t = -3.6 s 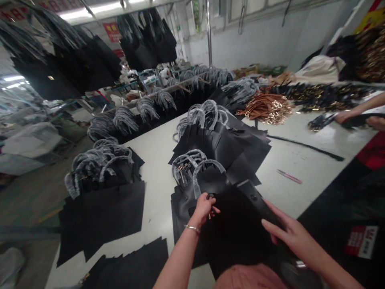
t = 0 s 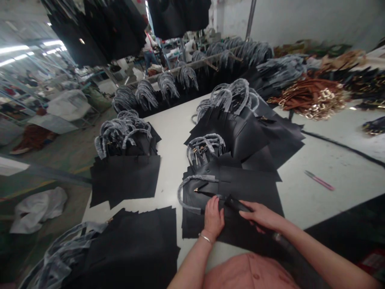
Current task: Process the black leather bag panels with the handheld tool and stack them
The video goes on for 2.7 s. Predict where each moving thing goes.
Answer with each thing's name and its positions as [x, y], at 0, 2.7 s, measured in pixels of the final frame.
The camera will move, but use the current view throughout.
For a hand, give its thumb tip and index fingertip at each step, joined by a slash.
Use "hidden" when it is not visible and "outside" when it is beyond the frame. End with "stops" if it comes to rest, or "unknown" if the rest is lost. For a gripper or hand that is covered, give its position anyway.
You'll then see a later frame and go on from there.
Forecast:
black leather bag panel with wrapped handle: [239, 206] [215, 200]
left hand: [220, 210]/[219, 198] [154, 171]/[152, 175]
right hand: [241, 210]/[237, 200] [251, 216]/[248, 204]

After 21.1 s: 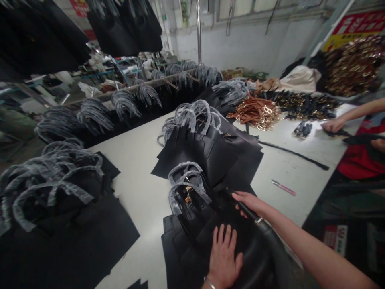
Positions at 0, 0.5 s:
black handheld nozzle tool with hose: [245, 207] [236, 198]
right hand: [232, 193]/[231, 193] [226, 185]/[226, 181]

